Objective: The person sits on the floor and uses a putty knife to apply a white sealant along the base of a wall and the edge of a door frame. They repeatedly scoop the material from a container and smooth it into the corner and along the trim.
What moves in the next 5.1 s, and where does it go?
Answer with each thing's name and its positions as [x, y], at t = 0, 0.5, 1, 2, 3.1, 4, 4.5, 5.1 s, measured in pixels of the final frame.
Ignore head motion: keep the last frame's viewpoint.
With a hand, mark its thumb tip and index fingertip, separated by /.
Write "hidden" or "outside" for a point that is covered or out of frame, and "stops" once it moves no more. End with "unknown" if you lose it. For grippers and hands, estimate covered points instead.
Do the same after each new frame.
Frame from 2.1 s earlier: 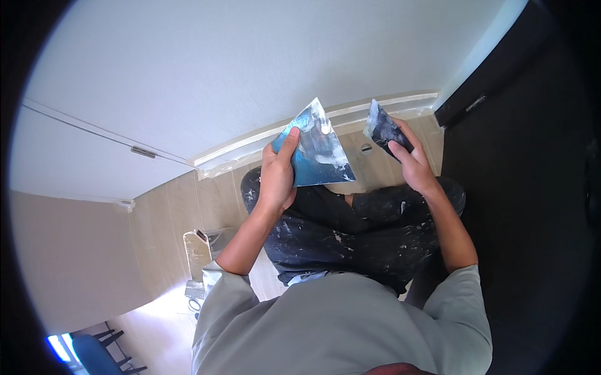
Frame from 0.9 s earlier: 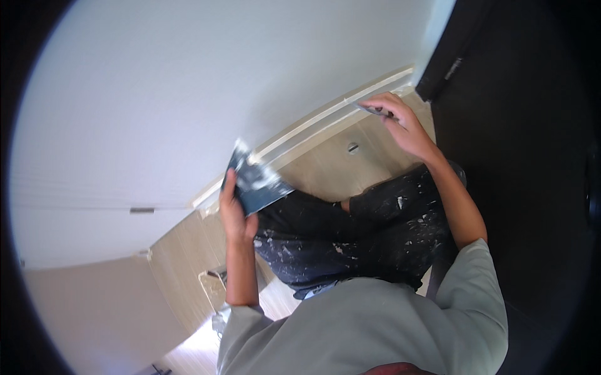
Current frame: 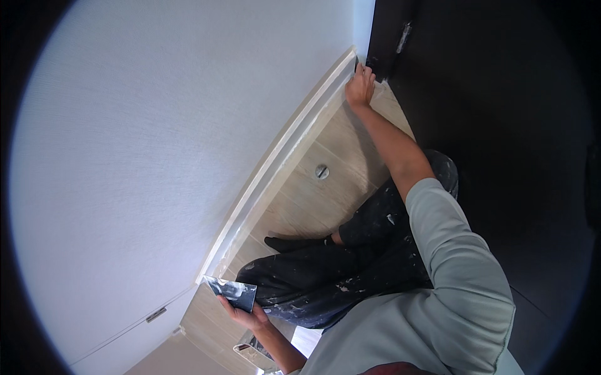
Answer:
dark gray scraper blade: [358, 66] [357, 64] [360, 67] [358, 66] [358, 66] [361, 68] [363, 74] [368, 75]
right hand: [355, 78]/[360, 65] [355, 78]/[359, 64] [360, 81]/[364, 65] [358, 76]/[359, 63] [355, 79]/[360, 64] [360, 78]/[363, 64] [363, 79]/[363, 68] [367, 65]/[367, 64]

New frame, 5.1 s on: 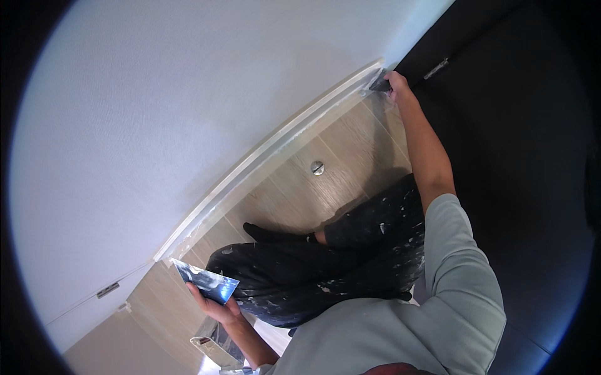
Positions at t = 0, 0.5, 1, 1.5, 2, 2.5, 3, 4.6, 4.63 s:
dark gray scraper blade: [380, 84] [389, 85] [388, 85] [385, 75] [381, 72] [385, 73] [385, 72] [378, 75] [377, 75]
right hand: [384, 75]/[383, 74] [381, 62]/[380, 63] [388, 74]/[388, 76] [383, 77]/[387, 73] [375, 84]/[382, 71] [384, 77]/[386, 71] [381, 71]/[385, 70] [376, 81]/[381, 71] [376, 81]/[381, 71]

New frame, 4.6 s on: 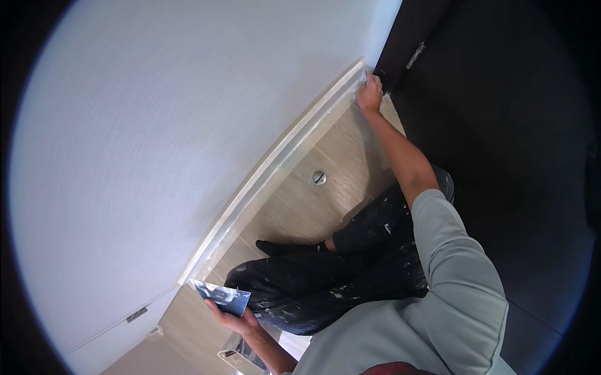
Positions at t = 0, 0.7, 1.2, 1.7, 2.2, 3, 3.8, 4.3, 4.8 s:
blue steel scraper blade: [224, 298] [223, 297] [224, 292] [255, 275] [237, 282] [232, 304] [230, 305] [246, 285] [275, 274]
dark gray scraper blade: [366, 77] [357, 80] [340, 96] [280, 202] [304, 146] [370, 77] [365, 79] [324, 172] [337, 277]
left hand: [206, 303]/[205, 286] [205, 301]/[204, 285] [204, 298]/[204, 282] [229, 274]/[238, 262] [216, 278]/[221, 267] [216, 306]/[218, 295] [214, 307]/[216, 297] [225, 295]/[229, 279] [249, 284]/[259, 266]
right hand: [366, 84]/[369, 72] [357, 90]/[359, 74] [345, 109]/[341, 92] [311, 205]/[287, 199] [325, 155]/[311, 143] [370, 77]/[373, 71] [365, 80]/[366, 73] [336, 171]/[332, 167] [357, 293]/[335, 272]

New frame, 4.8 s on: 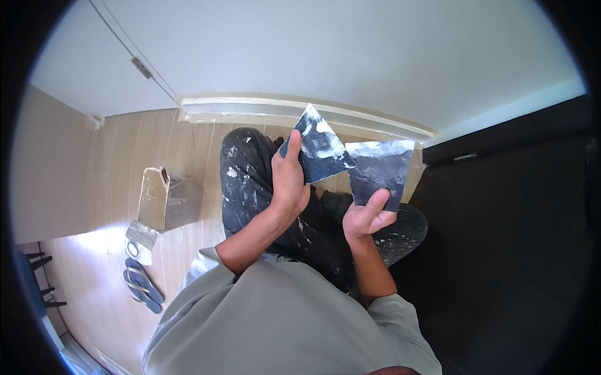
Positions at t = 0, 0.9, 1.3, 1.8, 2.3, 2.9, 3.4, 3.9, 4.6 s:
blue steel scraper blade: [316, 148] [327, 154] [331, 151] [327, 153] [311, 149] [317, 152] [330, 156] stops
dark gray scraper blade: [379, 172] [374, 168] [370, 171] [358, 180] [389, 160] [379, 172] [372, 163] [368, 172] [354, 193]
left hand: [295, 133]/[311, 134] [309, 131]/[318, 137] [318, 127]/[325, 137] [318, 126]/[324, 141] [286, 129]/[305, 131] [297, 133]/[309, 137] [311, 133]/[324, 141] [316, 129]/[325, 143] [319, 132]/[325, 145]
right hand: [384, 190]/[375, 172] [375, 186]/[368, 172] [363, 183]/[361, 174] [353, 184]/[352, 177] [396, 173]/[393, 159] [384, 190]/[381, 176] [373, 179]/[368, 167] [360, 185]/[362, 170] [350, 190]/[348, 176]

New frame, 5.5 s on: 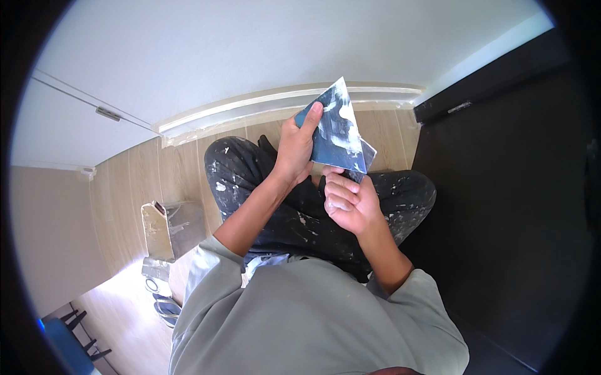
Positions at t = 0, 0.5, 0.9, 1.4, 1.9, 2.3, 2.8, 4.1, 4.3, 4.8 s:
blue steel scraper blade: [334, 131] [311, 151] [291, 164] [189, 240] [164, 259] [168, 243] [179, 245] [189, 235] [187, 229] [178, 243]
dark gray scraper blade: [364, 159] [366, 123] [330, 141] [267, 154] [219, 220] [197, 217] [193, 219] [185, 209] [187, 220] [179, 225]
left hand: [317, 105]/[332, 114] [325, 150]/[321, 156] [315, 159]/[314, 162] [166, 254]/[171, 235] [163, 280]/[161, 260] [172, 255]/[171, 242] [184, 251]/[186, 241] [178, 252]/[183, 235] [176, 244]/[179, 229] [172, 255]/[175, 241]
right hand: [346, 165]/[347, 170] [383, 129]/[372, 123] [349, 140]/[337, 130] [291, 151]/[271, 141] [217, 214]/[210, 196] [189, 215]/[188, 194] [185, 217]/[183, 198] [184, 203]/[179, 187] [186, 221]/[183, 207] [193, 219]/[179, 218]

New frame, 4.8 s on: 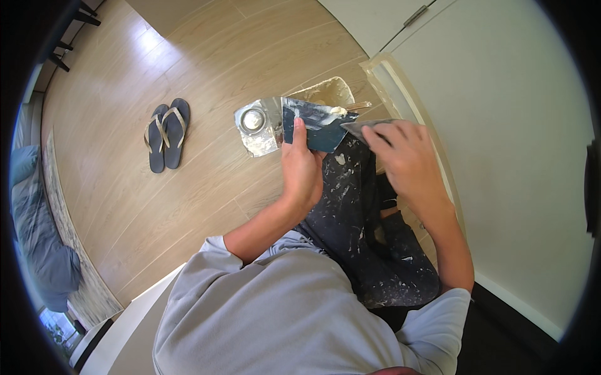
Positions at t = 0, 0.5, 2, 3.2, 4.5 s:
blue steel scraper blade: [316, 125] [311, 155] [369, 203] [403, 174] [469, 271]
dark gray scraper blade: [364, 129] [347, 88] [404, 202] hidden [484, 246]
cut-open metal tin of putty: [305, 97] [305, 97] [303, 98] [326, 73] [326, 73]
left hand: [297, 121]/[311, 117] [290, 152]/[305, 144] [309, 135]/[294, 119] [231, 92]/[231, 70] [289, 128]/[298, 121]
right hand: [385, 148]/[375, 130] [360, 96]/[352, 89] [383, 218]/[391, 208] [416, 187]/[419, 181] [471, 285]/[474, 281]

